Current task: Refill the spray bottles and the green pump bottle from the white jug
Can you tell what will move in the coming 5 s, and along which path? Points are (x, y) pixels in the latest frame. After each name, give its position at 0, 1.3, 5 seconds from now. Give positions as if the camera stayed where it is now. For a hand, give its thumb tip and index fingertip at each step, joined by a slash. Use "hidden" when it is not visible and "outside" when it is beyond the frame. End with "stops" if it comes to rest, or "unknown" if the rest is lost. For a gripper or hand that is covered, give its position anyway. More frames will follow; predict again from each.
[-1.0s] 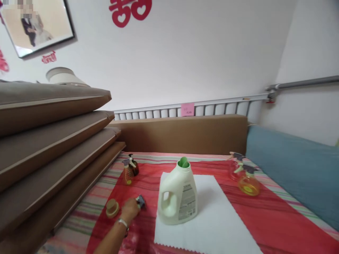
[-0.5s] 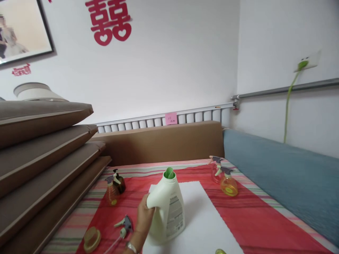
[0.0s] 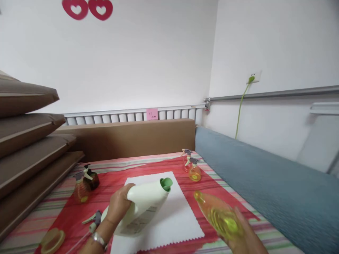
white jug with green spout: (140, 208) (145, 207) (139, 199)
tall ribbed yellow bottle: hidden (179, 176) outside
grey trigger spray head with tube: (95, 220) (95, 220) (83, 216)
left hand: (129, 196)/(136, 189) (135, 195)/(142, 189) (92, 225)/(93, 221)

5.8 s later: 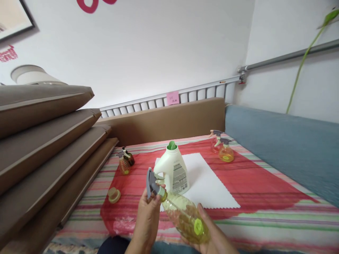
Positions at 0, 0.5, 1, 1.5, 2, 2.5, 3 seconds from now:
tall ribbed yellow bottle: (185, 217) (183, 212) (182, 214) (182, 217) (185, 228) (182, 226) (180, 223)
grey trigger spray head with tube: (154, 183) (147, 182) (149, 184) (149, 184) (154, 185) (152, 184) (149, 187)
left hand: (159, 195)/(158, 185) (152, 191)/(149, 185) (155, 192)/(150, 188) (155, 193)/(150, 189) (159, 197)/(157, 188) (157, 196)/(155, 189) (155, 195)/(150, 189)
right hand: (195, 203)/(181, 205) (199, 225)/(188, 201) (197, 218)/(193, 199) (198, 225)/(185, 208) (201, 217)/(181, 235) (199, 224)/(179, 235) (197, 215)/(179, 218)

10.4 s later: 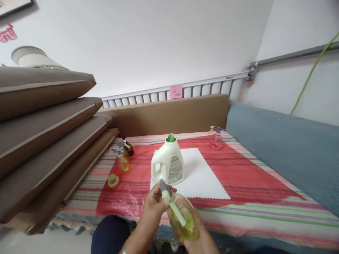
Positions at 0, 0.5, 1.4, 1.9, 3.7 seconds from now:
white jug with green spout: (169, 162) (169, 162) (169, 162) (169, 162) (178, 164)
smooth round yellow bottle: (183, 218) (184, 217) (185, 218) (186, 215) (238, 170)
grey and cream trigger spray head with tube: (166, 193) (168, 184) (167, 186) (149, 175) (161, 154)
left hand: (173, 199)/(170, 190) (175, 194)/(173, 185) (179, 198)/(177, 189) (160, 183)/(156, 177) (162, 150)/(167, 150)
right hand: (192, 206)/(180, 200) (192, 205)/(181, 202) (193, 207)/(182, 206) (193, 206)/(182, 200) (252, 165)/(236, 161)

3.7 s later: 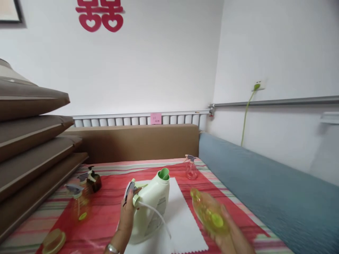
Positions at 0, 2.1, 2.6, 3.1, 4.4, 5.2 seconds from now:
white jug with green spout: (151, 206) (154, 205) (145, 208) (146, 201) stops
smooth round yellow bottle: (210, 213) (157, 168) (165, 170) (166, 253) outside outside
grey and cream trigger spray head with tube: (131, 193) (135, 191) (118, 198) (89, 199) hidden (101, 225)
left hand: (133, 188)/(139, 187) (135, 188)/(144, 188) (116, 195)/(130, 194) (87, 200)/(102, 194) unknown
right hand: (221, 207)/(207, 200) (165, 177)/(147, 166) (165, 161)/(167, 157) (172, 238)/(172, 233) outside/(157, 234) outside

